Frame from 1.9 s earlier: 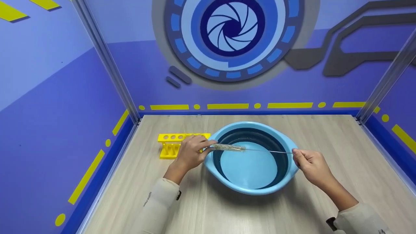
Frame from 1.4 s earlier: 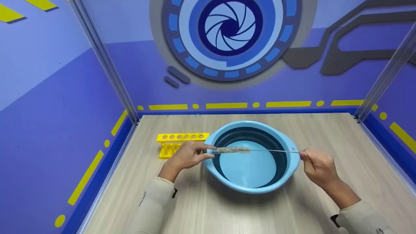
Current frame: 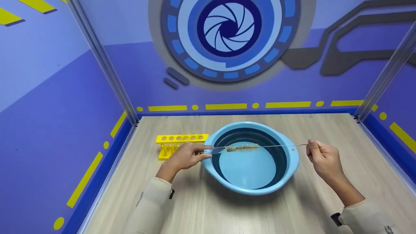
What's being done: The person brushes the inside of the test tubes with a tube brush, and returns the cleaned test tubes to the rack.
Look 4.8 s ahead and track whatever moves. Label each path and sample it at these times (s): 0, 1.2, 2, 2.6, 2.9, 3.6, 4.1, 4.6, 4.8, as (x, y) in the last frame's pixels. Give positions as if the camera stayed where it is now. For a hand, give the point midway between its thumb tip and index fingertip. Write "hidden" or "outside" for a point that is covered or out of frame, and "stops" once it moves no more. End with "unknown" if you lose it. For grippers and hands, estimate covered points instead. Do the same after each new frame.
wire-handled tube brush: (268, 146) (267, 150) (258, 152) (252, 155) (251, 154) (242, 153) (240, 152) (237, 155) (237, 158)
clear glass test tube: (204, 151) (208, 152) (211, 153) (218, 155) (220, 154) (233, 153) (236, 150) (232, 154) (233, 157)
left hand: (215, 154) (213, 153) (221, 156) (223, 157) (226, 157) (237, 155) (240, 152) (237, 157) (236, 161)
right hand: (310, 150) (307, 151) (298, 155) (291, 156) (290, 156) (279, 157) (275, 156) (272, 162) (272, 167)

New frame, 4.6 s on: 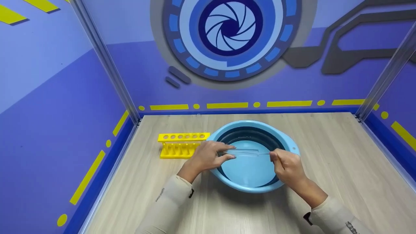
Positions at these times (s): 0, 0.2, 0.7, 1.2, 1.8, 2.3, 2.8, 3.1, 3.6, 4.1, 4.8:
wire-handled tube brush: (238, 153) (238, 155) (240, 155) (242, 150) (239, 154) (244, 154) (257, 155) (263, 153) (263, 152) (258, 155) (258, 155)
clear glass test tube: (233, 152) (234, 155) (235, 154) (236, 149) (232, 153) (224, 154) (203, 156) (199, 156) (184, 147) (166, 129) (171, 128)
left hand: (238, 155) (237, 160) (238, 159) (238, 151) (235, 157) (227, 157) (210, 162) (205, 161) (196, 152) (175, 135) (179, 131)
right hand: (273, 159) (273, 164) (277, 162) (279, 158) (276, 161) (282, 159) (299, 160) (304, 156) (295, 157) (287, 160) (287, 160)

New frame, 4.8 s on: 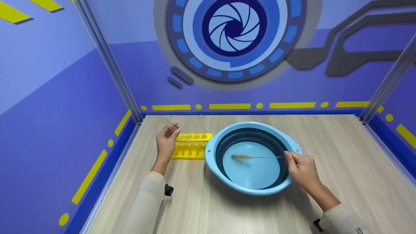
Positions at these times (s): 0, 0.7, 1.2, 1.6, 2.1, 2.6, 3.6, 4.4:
wire-handled tube brush: (261, 157) (260, 157) (259, 157) (258, 157) (259, 157) (258, 157) (261, 158) (271, 158)
clear glass test tube: (174, 128) (181, 133) (182, 134) (181, 135) (181, 135) hidden hidden hidden
clear glass test tube: (188, 133) (188, 133) (188, 133) (188, 133) (188, 133) (186, 131) (180, 111) (196, 122)
left hand: (181, 132) (188, 133) (187, 134) (188, 134) (186, 131) (189, 127) (184, 110) (205, 124)
right hand: (290, 162) (289, 162) (289, 163) (288, 164) (287, 163) (287, 163) (290, 163) (302, 164)

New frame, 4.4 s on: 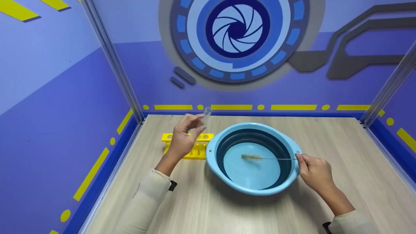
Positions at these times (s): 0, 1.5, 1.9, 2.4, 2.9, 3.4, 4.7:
wire-handled tube brush: (272, 159) (282, 146) (281, 145) (279, 149) (269, 154) (260, 154) (246, 149)
clear glass test tube: (198, 122) (217, 143) (218, 144) (217, 146) (215, 150) (222, 149) (234, 147)
left hand: (207, 124) (225, 144) (227, 145) (227, 146) (232, 154) (236, 154) (248, 151)
right hand: (303, 165) (324, 155) (323, 155) (321, 156) (311, 157) (299, 164) (281, 161)

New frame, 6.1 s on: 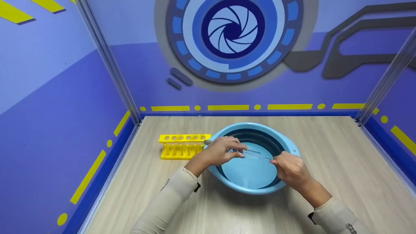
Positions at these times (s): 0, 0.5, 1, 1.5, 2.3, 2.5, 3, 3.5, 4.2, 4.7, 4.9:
wire-handled tube brush: (240, 151) (239, 152) (238, 155) (240, 151) (241, 150) (242, 151) (245, 154) (248, 151) (252, 151) (257, 153) (260, 154)
clear glass test tube: (233, 149) (231, 150) (230, 154) (231, 149) (230, 148) (231, 149) (229, 151) (228, 149) (224, 148) (222, 150) (222, 151)
left hand: (248, 156) (245, 156) (243, 160) (245, 154) (245, 154) (245, 154) (242, 157) (238, 154) (236, 153) (234, 157) (234, 157)
right hand: (274, 166) (271, 165) (271, 167) (275, 162) (280, 162) (281, 163) (283, 166) (287, 163) (290, 160) (296, 160) (299, 164)

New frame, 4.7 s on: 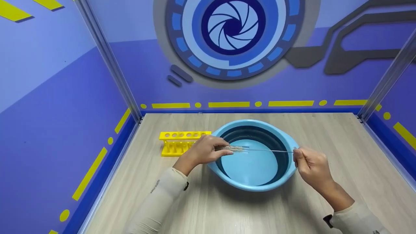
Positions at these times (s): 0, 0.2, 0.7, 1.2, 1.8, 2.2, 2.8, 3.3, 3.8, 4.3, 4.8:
wire-handled tube brush: (257, 150) (260, 151) (261, 148) (262, 149) (261, 147) (261, 147) (261, 149) (264, 148) (271, 149) (276, 146) (279, 144)
clear glass test tube: (222, 148) (222, 148) (220, 143) (220, 146) (219, 142) (220, 143) (220, 145) (222, 145) (220, 146) (213, 143) (211, 141)
left hand: (234, 154) (234, 155) (232, 147) (231, 150) (232, 146) (233, 147) (234, 149) (236, 149) (231, 152) (228, 147) (230, 144)
right hand: (296, 157) (299, 161) (300, 158) (301, 158) (299, 156) (300, 155) (300, 158) (306, 156) (315, 157) (321, 153) (325, 152)

